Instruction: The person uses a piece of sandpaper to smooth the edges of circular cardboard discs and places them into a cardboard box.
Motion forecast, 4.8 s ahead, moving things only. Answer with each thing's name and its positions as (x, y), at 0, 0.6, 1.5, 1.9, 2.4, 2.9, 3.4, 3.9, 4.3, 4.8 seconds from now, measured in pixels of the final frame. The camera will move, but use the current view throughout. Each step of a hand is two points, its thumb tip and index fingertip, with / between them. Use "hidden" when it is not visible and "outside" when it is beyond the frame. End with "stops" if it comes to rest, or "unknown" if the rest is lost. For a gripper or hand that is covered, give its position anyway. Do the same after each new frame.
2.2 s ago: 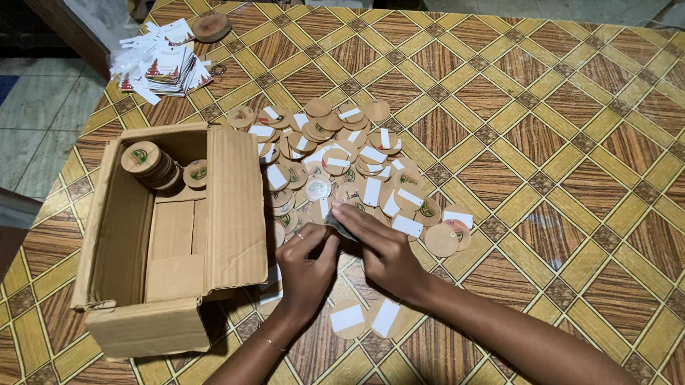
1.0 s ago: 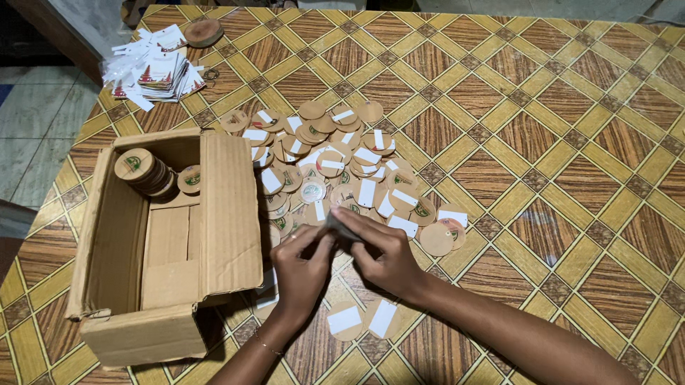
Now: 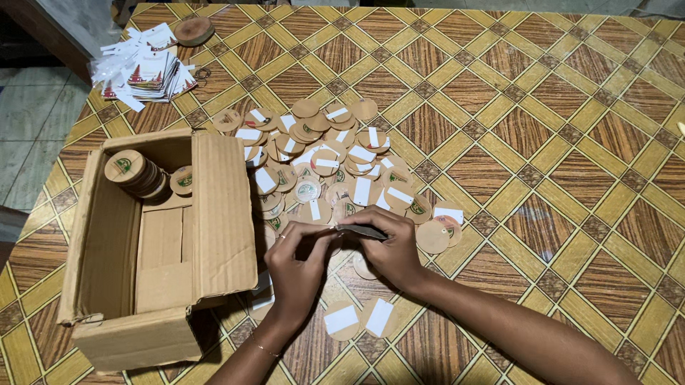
dark gray sandpaper piece: (362, 231) (357, 238) (313, 229) (314, 230) (317, 219) (324, 210) (318, 220) (315, 223) (314, 224) (321, 210)
left hand: (329, 232)/(328, 233) (327, 236)/(324, 242) (318, 238)/(307, 257) (317, 239)/(308, 256) (319, 232)/(313, 245) (326, 230)/(316, 244) (320, 237)/(313, 250) (317, 239)/(315, 245) (321, 238)/(313, 251) (326, 231)/(317, 246)
right hand: (341, 234)/(343, 223) (345, 236)/(340, 228) (339, 250)/(309, 234) (338, 252)/(309, 236) (362, 246)/(316, 219) (365, 242)/(327, 206) (334, 251)/(307, 238) (335, 250)/(307, 239) (350, 247)/(309, 234) (364, 244)/(324, 206)

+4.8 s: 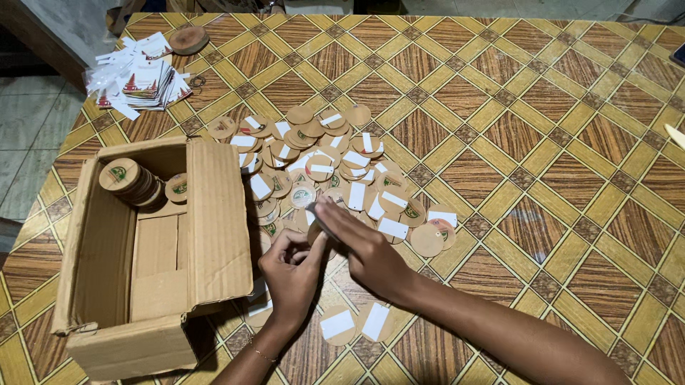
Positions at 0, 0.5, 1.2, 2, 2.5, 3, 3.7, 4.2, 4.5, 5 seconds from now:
dark gray sandpaper piece: (317, 214) (314, 217) (315, 215) (318, 218) (312, 216) (313, 213) (341, 212) (303, 222) (314, 218) (307, 223)
left hand: (322, 234)/(313, 249) (319, 239)/(313, 249) (320, 238)/(313, 251) (316, 245)/(309, 254) (320, 240)/(315, 246) (322, 237)/(315, 244) (322, 228)/(310, 216) (321, 246)/(321, 251) (317, 234)/(320, 241) (313, 236)/(316, 250)
right hand: (359, 247)/(319, 210) (352, 253)/(309, 230) (354, 254)/(311, 226) (334, 254)/(304, 241) (326, 253)/(299, 236) (329, 245)/(305, 226) (353, 211)/(346, 198) (327, 251)/(303, 236) (341, 245)/(318, 223) (323, 257)/(303, 239)

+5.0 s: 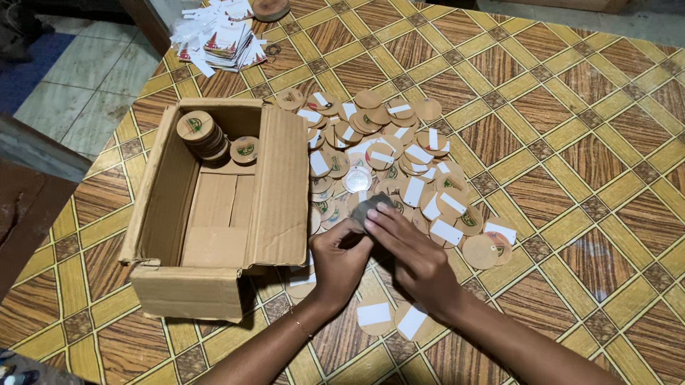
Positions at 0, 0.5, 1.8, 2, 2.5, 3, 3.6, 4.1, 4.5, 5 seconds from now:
dark gray sandpaper piece: (370, 210) (380, 213) (424, 256) (424, 256) (402, 201) (372, 207) (370, 227) (373, 229) (367, 234) (366, 238)
round printed cardboard disc: hidden (366, 222) (387, 229) (388, 231) (376, 218) (382, 229) (204, 116) (256, 146) stops
left hand: (371, 224)/(373, 239) (375, 224)/(375, 227) (377, 233)/(384, 239) (378, 236)/(384, 241) (378, 222)/(377, 214) (370, 228)/(379, 232) (210, 120)/(190, 96) (260, 151)/(255, 137) (251, 159)/(246, 152) (242, 153)/(242, 151)
right hand: (379, 247)/(365, 224) (393, 230)/(379, 208) (403, 236)/(399, 217) (406, 232)/(401, 219) (420, 212)/(412, 197) (392, 241)/(382, 217) (387, 233)/(382, 215) (389, 232)/(379, 215) (387, 235)/(376, 221) (385, 236)/(372, 226)

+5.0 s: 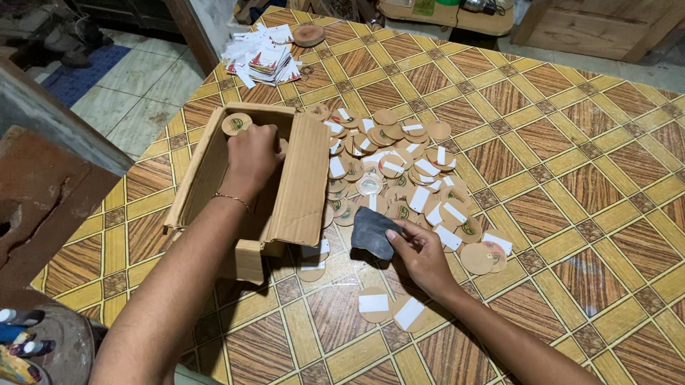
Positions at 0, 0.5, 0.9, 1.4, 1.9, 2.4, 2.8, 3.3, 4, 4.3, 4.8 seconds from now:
dark gray sandpaper piece: (374, 232) (375, 234) (369, 253) (361, 283) (404, 235) (442, 198) (419, 206) (378, 230) (388, 217) (388, 219) (381, 229)
round printed cardboard disc: (392, 166) (392, 166) (392, 166) (392, 162) (392, 159) (398, 208) (395, 210) hidden hidden hidden hidden
left hand: (271, 151)/(271, 149) (263, 149)/(269, 150) (301, 127)/(291, 127) (385, 169)/(385, 162) (386, 179)/(387, 172) (400, 216)/(393, 197) (398, 217)/(402, 212) (382, 236)/(373, 249) (382, 228)/(375, 250) stops
right hand: (390, 232)/(380, 223) (390, 232)/(379, 222) (376, 251)/(374, 237) (363, 275)/(361, 269) (405, 224)/(404, 221) (445, 207)/(457, 194) (418, 205)/(410, 195) (386, 238)/(372, 209) (404, 225)/(386, 196) (401, 222)/(382, 198) (400, 232)/(376, 208)

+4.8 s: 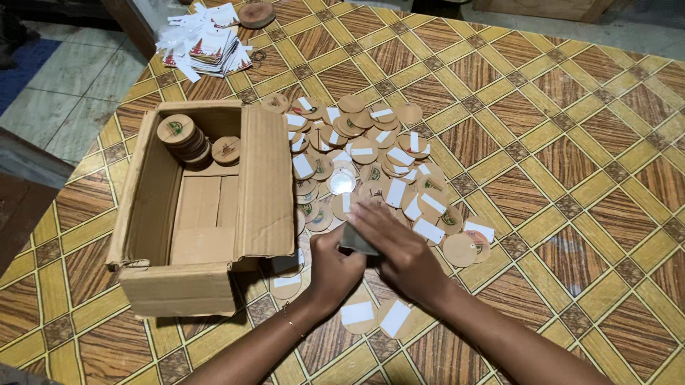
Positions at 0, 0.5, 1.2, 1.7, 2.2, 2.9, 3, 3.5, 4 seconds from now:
dark gray sandpaper piece: (356, 240) (362, 237) (378, 225) (373, 224) (395, 210) (394, 209) (396, 212) (371, 223) (349, 251)
left hand: (360, 240)/(357, 256) (359, 235)/(366, 244) (356, 227)/(373, 216) (357, 225)/(367, 211) (364, 217)/(365, 228) (367, 217)/(366, 239) (364, 218)/(360, 241) (360, 227)/(363, 239) (369, 246)/(369, 252)
right hand: (378, 239)/(349, 218) (385, 234)/(358, 212) (387, 224)/(366, 200) (386, 229)/(365, 199) (394, 212)/(387, 219) (373, 215)/(376, 216) (372, 215)/(377, 216) (380, 230)/(361, 201) (357, 262)/(345, 231)

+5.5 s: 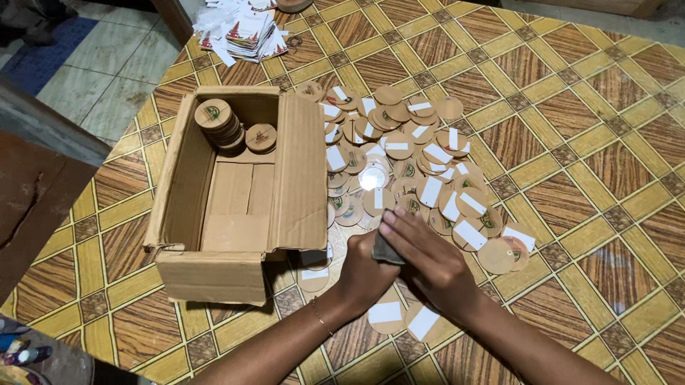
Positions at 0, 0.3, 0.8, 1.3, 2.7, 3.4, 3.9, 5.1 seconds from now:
dark gray sandpaper piece: (385, 249) (384, 246) (385, 248) (381, 245) (412, 220) (430, 223) (434, 221) (440, 225)
left hand: (398, 249)/(395, 255) (396, 251)/(396, 254) (393, 256)/(393, 259) (390, 252)/(397, 249) (383, 209)/(385, 238) (386, 212)/(401, 232) (394, 212)/(394, 235) (384, 212)/(384, 252)
right hand: (389, 262)/(385, 229) (396, 257)/(389, 229) (390, 263)/(387, 234) (393, 267)/(382, 239) (397, 242)/(403, 200) (404, 232)/(412, 215) (430, 208)/(427, 231) (414, 215)/(426, 234)

